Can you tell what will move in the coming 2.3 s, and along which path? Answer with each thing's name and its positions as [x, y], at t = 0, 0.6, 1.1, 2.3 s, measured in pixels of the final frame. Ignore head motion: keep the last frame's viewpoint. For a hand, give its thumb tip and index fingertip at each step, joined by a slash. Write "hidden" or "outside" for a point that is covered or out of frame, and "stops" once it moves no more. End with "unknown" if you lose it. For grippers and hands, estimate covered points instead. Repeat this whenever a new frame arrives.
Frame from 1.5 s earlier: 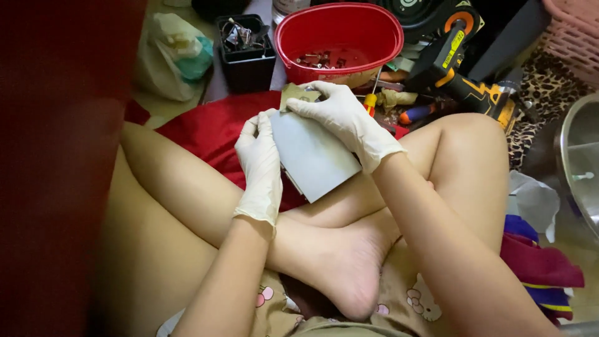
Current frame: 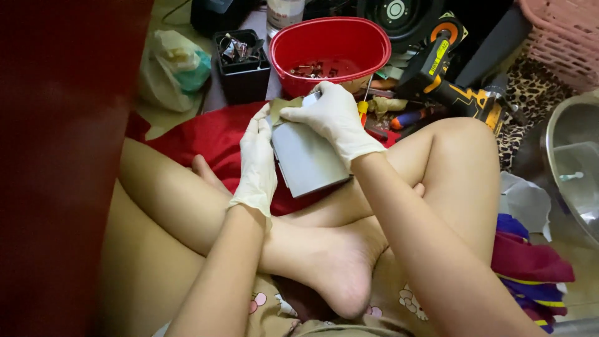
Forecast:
small olive-brown sandpaper piece: [283, 109] [276, 145] [288, 173] [308, 120]
right hand: [282, 118]/[307, 104] [279, 149]/[324, 95] [290, 174]/[330, 111] [305, 126]/[333, 103]

